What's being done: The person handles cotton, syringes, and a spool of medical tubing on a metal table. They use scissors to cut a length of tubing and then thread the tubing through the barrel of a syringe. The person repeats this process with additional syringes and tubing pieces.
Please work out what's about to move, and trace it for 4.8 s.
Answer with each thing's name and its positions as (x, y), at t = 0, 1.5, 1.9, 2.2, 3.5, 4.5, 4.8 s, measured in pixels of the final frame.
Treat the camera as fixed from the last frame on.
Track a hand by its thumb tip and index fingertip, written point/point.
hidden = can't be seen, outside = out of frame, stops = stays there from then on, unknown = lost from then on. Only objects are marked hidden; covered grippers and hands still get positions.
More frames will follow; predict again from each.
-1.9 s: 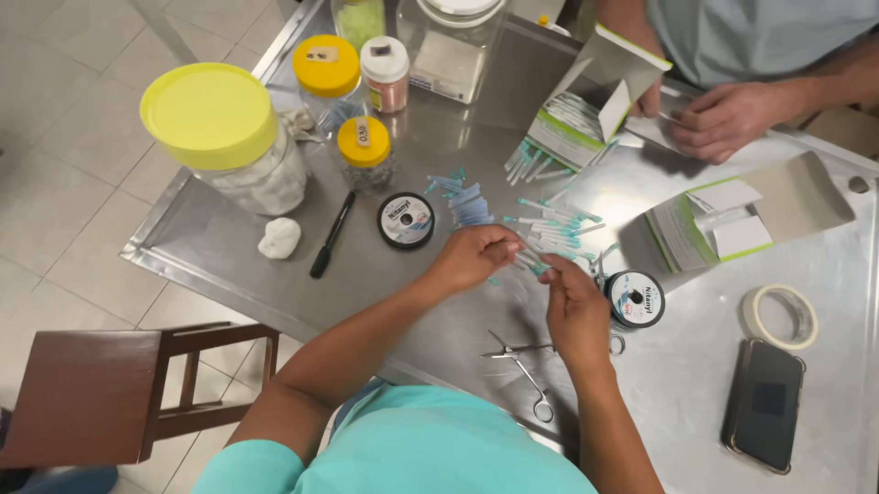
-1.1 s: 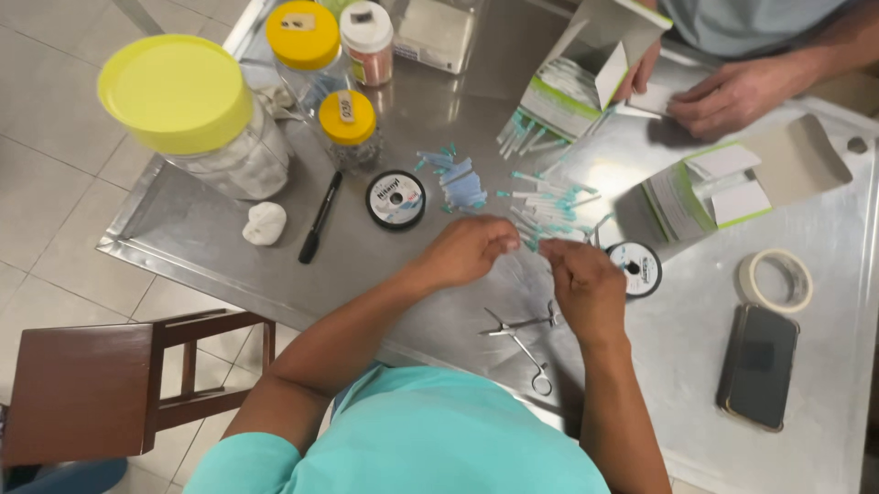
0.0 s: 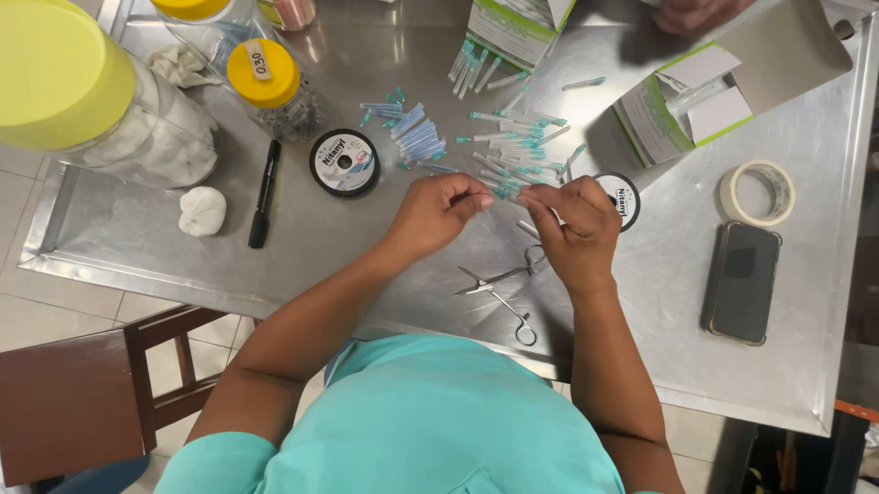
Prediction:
thin hypodermic needle: (494, 198) (484, 179) (468, 164) (492, 186) (494, 194) (473, 180) (477, 178)
left hand: (487, 201)/(490, 199) (468, 166)/(470, 156) (453, 155)/(459, 149) (481, 178)/(482, 168) (491, 193)/(487, 182) (461, 163)/(461, 168) (462, 166)/(463, 171)
right hand: (523, 195)/(523, 187) (516, 189)/(520, 179) (517, 195)/(521, 183) (513, 199)/(519, 186) (505, 200)/(509, 196) (513, 204)/(516, 205) (507, 205)/(508, 208)

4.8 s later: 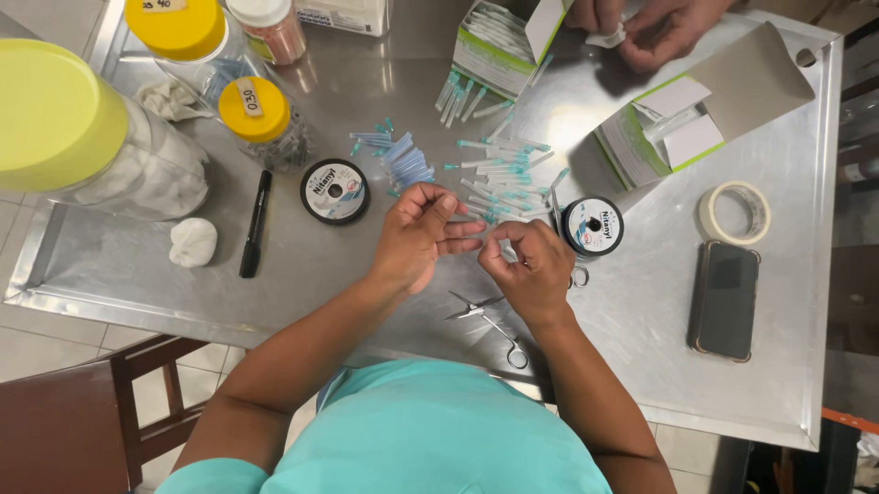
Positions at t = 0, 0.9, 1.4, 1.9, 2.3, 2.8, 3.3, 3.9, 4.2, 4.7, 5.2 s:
left hand: (450, 196)/(450, 200) (451, 196)/(451, 199) (451, 196)/(452, 199) (450, 197)/(451, 199) (448, 195)/(449, 197) (440, 186)/(441, 188) (456, 197)/(454, 197) (456, 198)/(451, 188) (463, 205)/(450, 182) (459, 202)/(442, 175) (465, 210)/(443, 185)
right hand: (494, 233)/(495, 237) (496, 233)/(497, 237) (495, 235)/(496, 237) (497, 235)/(497, 236) (488, 231)/(491, 226) (487, 231)/(497, 229) stops

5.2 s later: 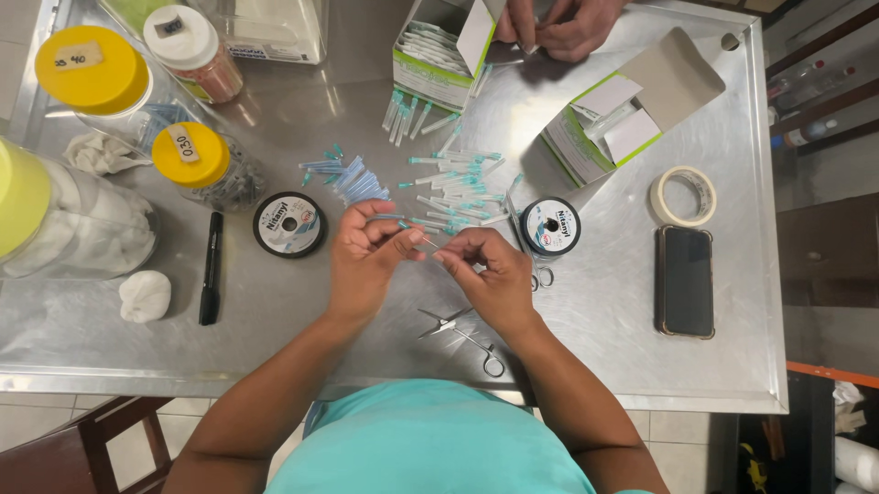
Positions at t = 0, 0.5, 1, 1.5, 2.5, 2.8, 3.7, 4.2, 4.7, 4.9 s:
thin hypodermic needle: (426, 240) (435, 260) (449, 258) (445, 250) (442, 245) stops
left hand: (419, 231)/(394, 208) (447, 265)/(448, 245) (447, 262)/(449, 241) (446, 253)/(448, 239) (442, 247)/(443, 231) (439, 238)/(439, 223) (446, 249)/(450, 242) (446, 248)/(450, 242) stops
right hand: (439, 253)/(451, 243) (439, 251)/(447, 232) (675, 184)/(664, 187) (459, 242)/(459, 219) (548, 207)/(571, 168) (546, 211)/(546, 183) (450, 238)/(452, 229) (450, 242)/(452, 226) (451, 241)/(452, 235) (451, 242)/(451, 235)

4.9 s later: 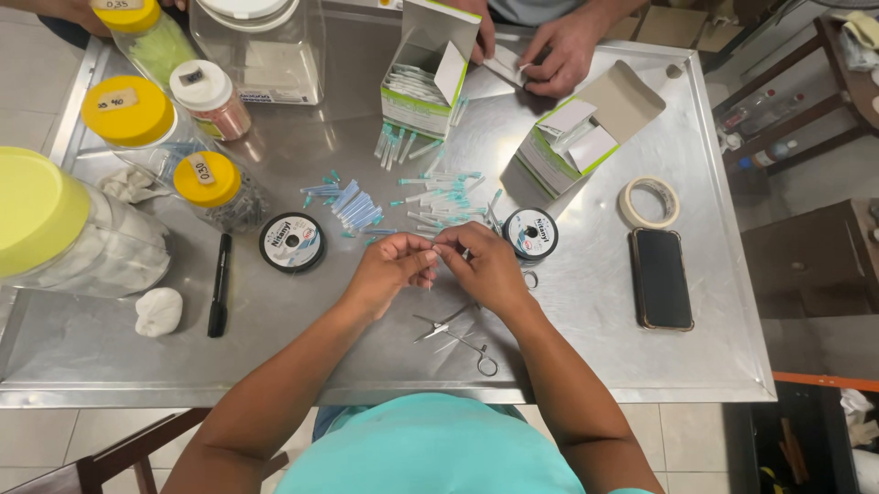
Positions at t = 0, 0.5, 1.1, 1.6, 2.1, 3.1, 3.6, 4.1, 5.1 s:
thin hypodermic needle: (435, 250) (431, 244) (421, 260) (414, 271) (408, 262) (433, 227) (433, 236) (437, 241) (437, 243)
left hand: (433, 254)/(433, 248) (425, 244)/(424, 241) (416, 265)/(416, 262) (410, 274)/(414, 268) (404, 262)/(406, 258) (437, 229)/(433, 227) (435, 239)/(433, 236) stops
right hand: (438, 246)/(438, 241) (440, 250)/(442, 231) (432, 251)/(432, 245) (436, 269)/(431, 263) (419, 305)/(419, 301) (432, 219)/(430, 218) (434, 225)/(432, 225) (443, 219)/(443, 219) (439, 229)/(441, 231)

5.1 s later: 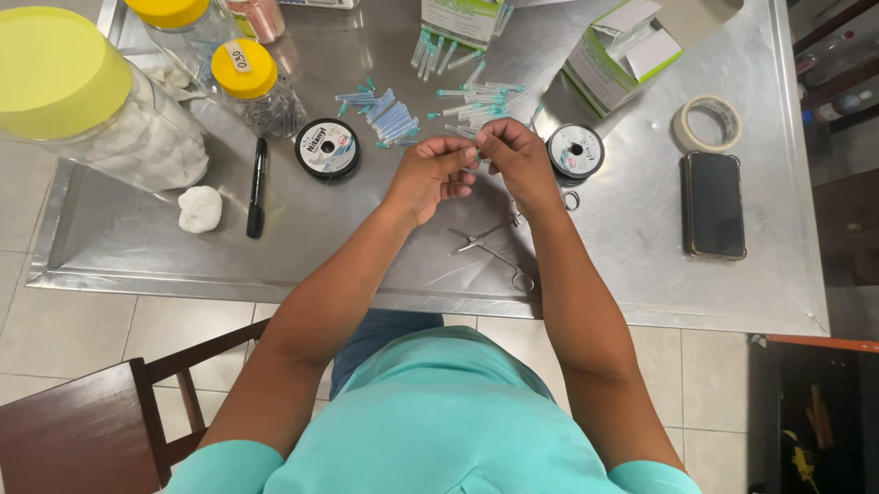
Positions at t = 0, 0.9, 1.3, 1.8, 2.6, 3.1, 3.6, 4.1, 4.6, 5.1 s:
curved steel forceps: (490, 246) (490, 246) (490, 246) (490, 246) (490, 246) (490, 246) (490, 246) (504, 265) (517, 246) (438, 178)
thin hypodermic needle: (477, 148) (482, 151) (481, 150) (472, 146) (473, 143) (473, 137) (474, 133) (475, 132) (468, 127) (425, 119)
left hand: (477, 149)/(473, 148) (480, 153)/(478, 152) (478, 151)/(476, 150) (472, 147)/(469, 145) (466, 141)/(461, 134) (462, 136)/(464, 133) (461, 133)/(461, 132) (461, 132)/(459, 130) (460, 126)/(459, 127) (418, 121)/(415, 124)
right hand: (479, 132)/(480, 136) (484, 130)/(484, 138) (486, 125)/(483, 130) (473, 134)/(470, 132) (485, 141)/(489, 141) (494, 140)/(502, 127) (509, 267)/(499, 227) (540, 289)/(520, 246) (531, 275)/(536, 249) (430, 223)/(445, 212)

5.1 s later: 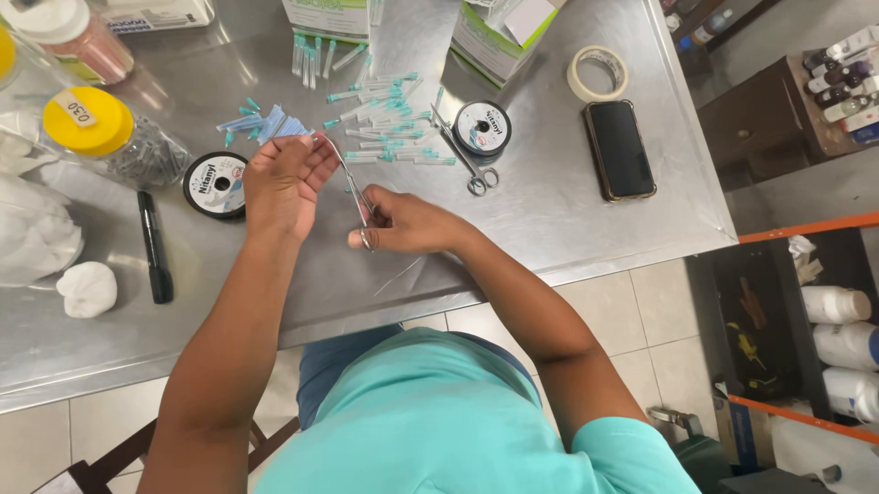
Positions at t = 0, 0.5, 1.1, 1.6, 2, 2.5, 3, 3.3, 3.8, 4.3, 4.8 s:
curved steel forceps: (353, 189) (354, 187) (357, 190) (357, 189) (367, 191) stops
thin hypodermic needle: (317, 134) (324, 139) (327, 141) (335, 149) (340, 148) (335, 145) (336, 147) (329, 146) (320, 151) (330, 145) (342, 142)
left hand: (310, 138)/(308, 143) (318, 143)/(313, 147) (325, 145)/(323, 147) (333, 153)/(332, 157) (336, 154)/(338, 153) (330, 152)/(333, 150) (332, 153)/(333, 154) (329, 153)/(330, 158) (318, 157)/(322, 162) (325, 152)/(328, 152) (327, 154)/(332, 150)
right hand: (352, 241)/(367, 223) (355, 229)/(361, 226) (358, 232)/(362, 232) (358, 238)/(369, 230) (367, 229)/(368, 227) (370, 233)/(368, 232) (371, 237)/(371, 233) (369, 238)/(371, 234) (396, 226)/(383, 248) (375, 236)/(377, 237) (372, 241)/(373, 236)

